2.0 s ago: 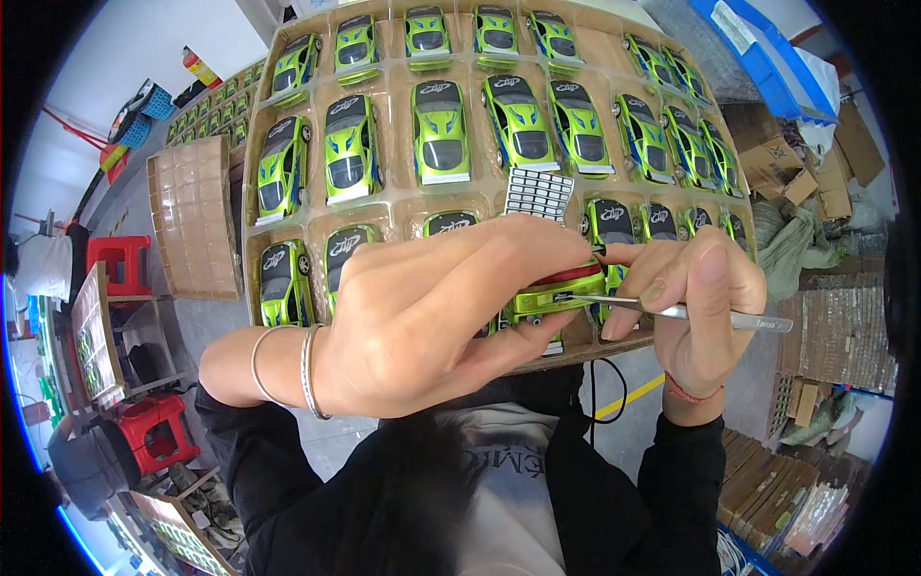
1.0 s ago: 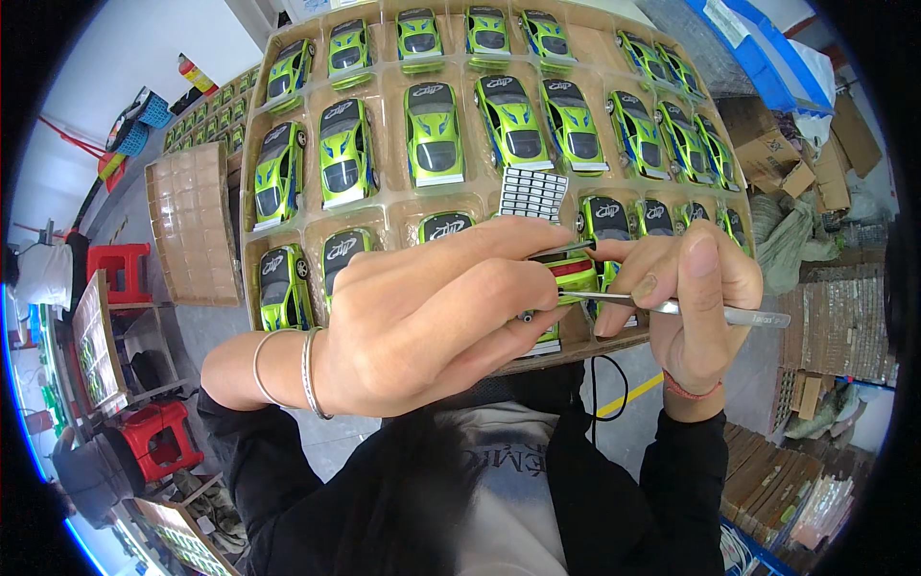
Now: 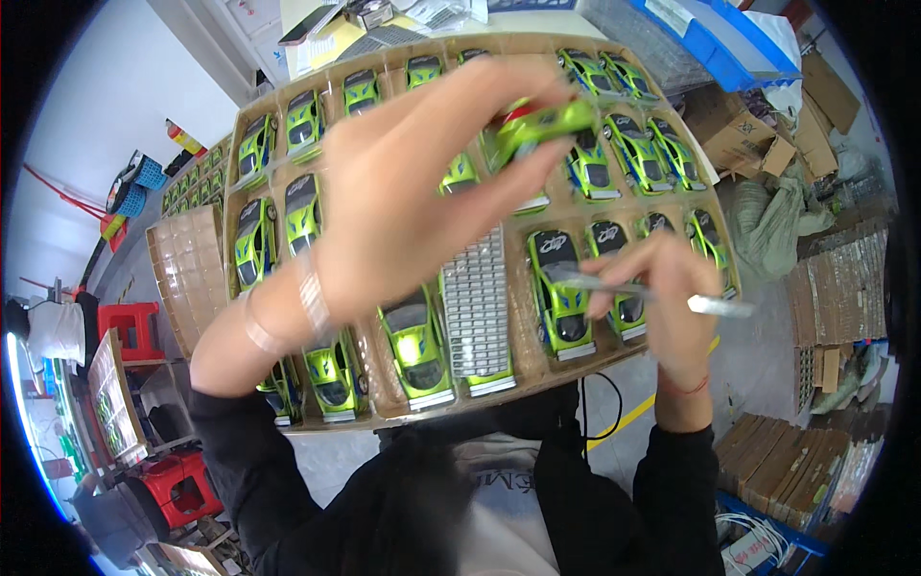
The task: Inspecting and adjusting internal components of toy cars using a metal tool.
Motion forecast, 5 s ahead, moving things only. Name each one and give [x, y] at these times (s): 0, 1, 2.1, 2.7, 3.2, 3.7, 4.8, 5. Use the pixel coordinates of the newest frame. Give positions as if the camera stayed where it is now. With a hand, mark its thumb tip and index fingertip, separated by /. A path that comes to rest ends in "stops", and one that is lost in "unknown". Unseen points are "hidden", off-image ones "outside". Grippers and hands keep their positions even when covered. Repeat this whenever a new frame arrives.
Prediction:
green toy car: [544, 127] [537, 70] stops
green toy car: [587, 72] hidden [440, 296] [383, 246] [456, 303] [472, 329] [499, 379] [506, 394]
metal tweezers: [655, 294] [639, 333] [551, 351] [526, 375] [549, 384] [592, 368] [645, 413] [631, 407]
sheet of small stickers: [476, 305] [476, 305] [483, 346] [503, 286] [520, 363] hidden [495, 314] [495, 314]
left hand: [539, 163]/[547, 87] [605, 73]/[615, 65] [424, 329]/[427, 263] [352, 278]/[310, 209] [446, 333]/[441, 247] [477, 360]/[479, 270] [499, 395]/[490, 336] [508, 410]/[502, 356]
right hand: [660, 253]/[608, 284] [617, 304]/[591, 330] [516, 313]/[506, 347] [498, 364]/[496, 339] [529, 398]/[522, 377] [555, 342]/[541, 365] [706, 387]/[643, 410] [695, 364]/[627, 396]

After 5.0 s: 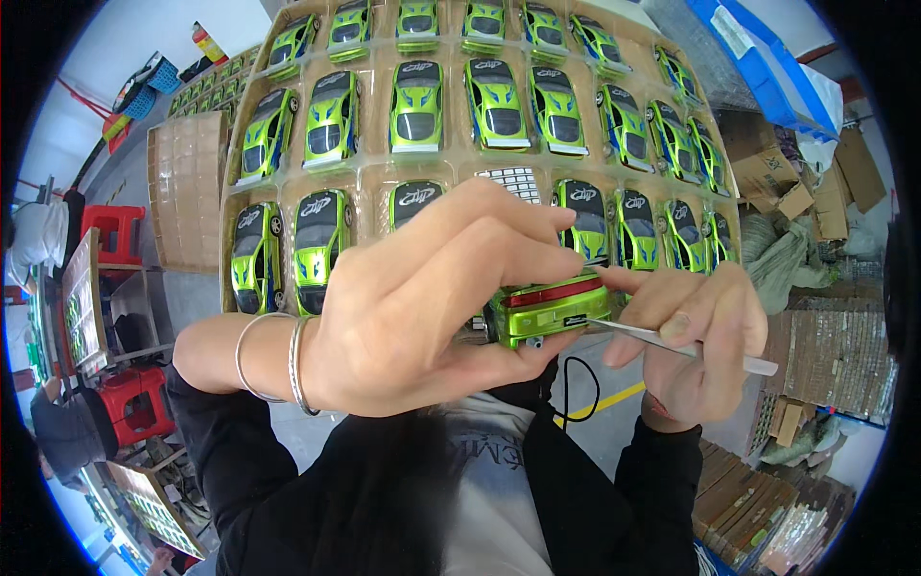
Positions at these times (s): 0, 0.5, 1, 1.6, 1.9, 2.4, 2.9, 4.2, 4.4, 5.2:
green toy car: [550, 307] [550, 306] [548, 309] [551, 262] [718, 64] [670, 57] [647, 55] stops
green toy car: [676, 72] [676, 72] [676, 72] [676, 72] [676, 72] [676, 72] [687, 86] [680, 89] [687, 92] [510, 91]
metal tweezers: [679, 346] [681, 349] [682, 352] [714, 295] [709, 289] [668, 299] [670, 302] [623, 330] [623, 331] [572, 315]
left hand: [537, 334]/[564, 254] [544, 332]/[566, 254] [544, 334]/[564, 264] [537, 301]/[564, 271] [702, 86]/[736, 50] [668, 87]/[669, 70] [691, 81]/[701, 77] [674, 83]/[689, 91] [684, 91]/[692, 100] [487, 88]/[494, 7]
right hand: [751, 306]/[671, 336] [736, 305]/[655, 334] [732, 306]/[656, 337] [774, 260]/[695, 282] [727, 264]/[678, 253] [656, 269]/[631, 271] [653, 278]/[635, 278] [593, 363]/[581, 301] [582, 363]/[586, 303] [536, 352]/[544, 291]

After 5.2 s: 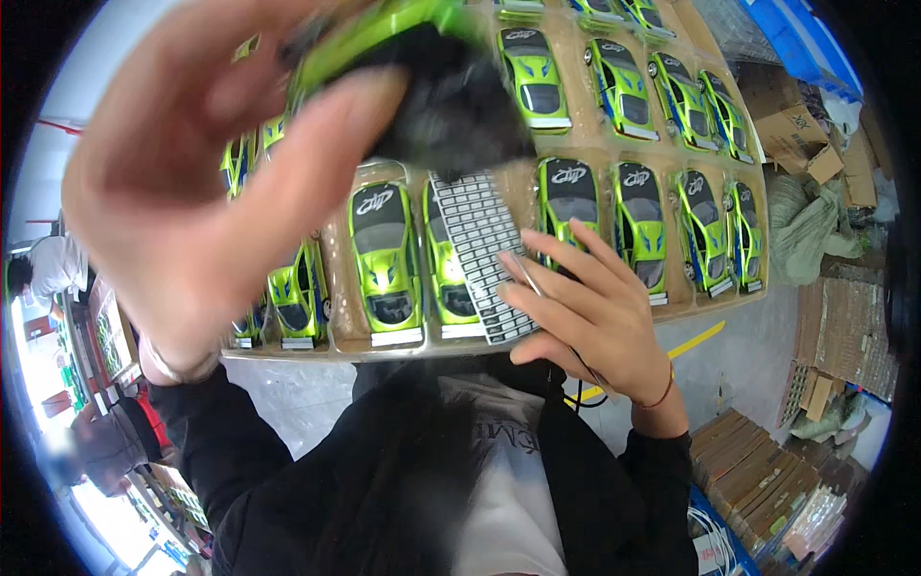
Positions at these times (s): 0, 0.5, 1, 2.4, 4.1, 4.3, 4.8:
green toy car: [410, 79] [410, 309] [479, 282] [507, 347] [763, 22] [737, 28] [681, 21]
green toy car: [727, 115] [727, 115] [727, 115] [727, 115] [727, 115] [727, 115] [746, 149]
metal tweezers: [554, 317] [607, 345] [602, 327] [660, 401] [687, 295] [684, 283] [682, 300]
left hand: [341, 101]/outside [404, 318]/[452, 244] [440, 305]/[465, 199] [494, 371]/[479, 298] [763, 38]/[783, 16] [738, 41]/[756, 20] [736, 152]/[737, 134]
right hand: [516, 357]/[518, 293] [595, 304]/[559, 304] [572, 277]/[541, 306] [763, 381]/[642, 379] [699, 256]/[650, 248] [697, 249]/[646, 245] [670, 265]/[645, 258]

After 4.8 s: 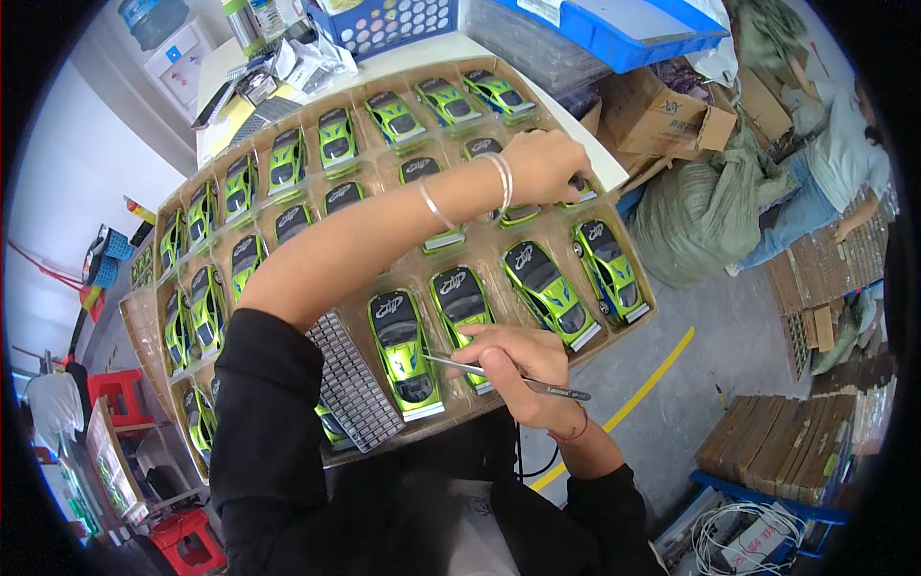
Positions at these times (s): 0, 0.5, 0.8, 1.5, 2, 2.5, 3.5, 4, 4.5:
green toy car: [581, 187] [587, 188] [591, 161] [246, 413] [281, 435] [297, 455] [315, 452] [324, 451] [308, 447]
metal tweezers: [507, 377] [507, 379] [505, 380] [421, 450] [433, 428] [402, 477] [365, 485] [374, 481] [374, 465]
left hand: [578, 194]/[576, 175] [570, 202]/[569, 183] [586, 152]/[606, 138] [242, 446]/[214, 382] [283, 444]/[257, 407] [308, 466]/[269, 419] unknown
right hand: [477, 355]/[460, 355] [491, 352]/[468, 361] [485, 359]/[468, 361] [390, 456]/[383, 436] [394, 399]/[399, 424] [404, 447]/[404, 470] [357, 469]/[373, 474] [362, 431]/[371, 467] [366, 426]/[370, 451]

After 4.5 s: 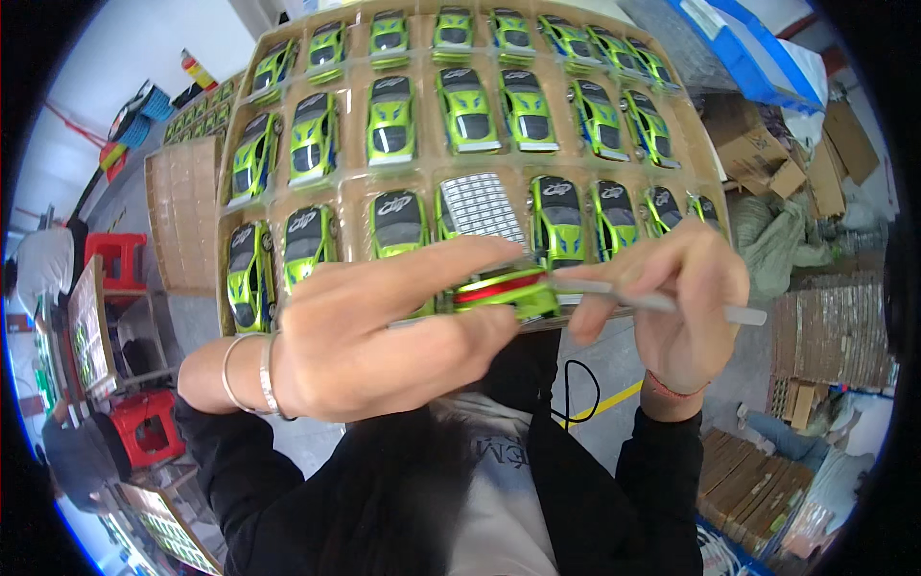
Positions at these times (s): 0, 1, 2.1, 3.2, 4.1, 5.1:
green toy car: [504, 292] [683, 139] stops
green toy car: [648, 128] [657, 155] [523, 283] [532, 314] [533, 320] [681, 219]
metal tweezers: [659, 301] [676, 320] [604, 318] [655, 340] [653, 337] [739, 304]
left hand: [473, 336]/[490, 314] [667, 169]/[680, 158] [477, 298]/[507, 233] [520, 342]/[539, 267] [519, 341]/[538, 271] [613, 235]/[686, 188]
right hand: [708, 243]/[630, 294] [679, 289]/[647, 307] [567, 288]/[553, 316] [707, 288]/[650, 325] [697, 294]/[635, 329] [774, 269]/[723, 282]

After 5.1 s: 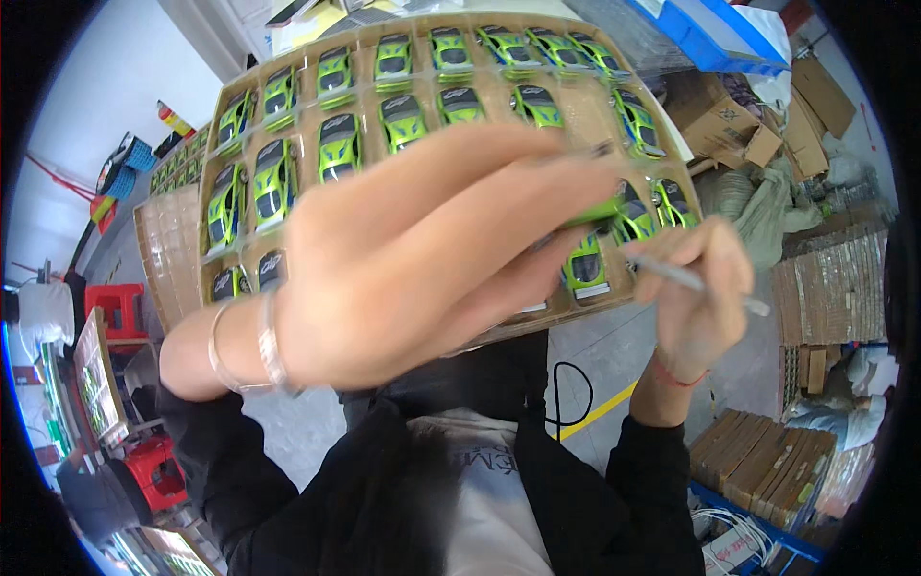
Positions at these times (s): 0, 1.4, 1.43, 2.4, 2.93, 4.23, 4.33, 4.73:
green toy car: [593, 206] [590, 122] stops
green toy car: [538, 108] [544, 92] [543, 111] [429, 298] [427, 307] [442, 347] stops
metal tweezers: [694, 282] [565, 317] [567, 317] [551, 310] [566, 319] [574, 336] stops
left hand: [524, 236]/[576, 174] [562, 85]/[570, 51] [538, 98]/[546, 56] [409, 317]/[414, 259] [434, 328]/[426, 261] [452, 365]/[445, 301] stops
right hand: [728, 237]/[673, 262] [529, 294]/[521, 321] [527, 294]/[521, 323] [516, 280]/[504, 318] [569, 275]/[540, 321] [611, 275]/[560, 334] [610, 277]/[559, 336] [603, 273]/[558, 336]

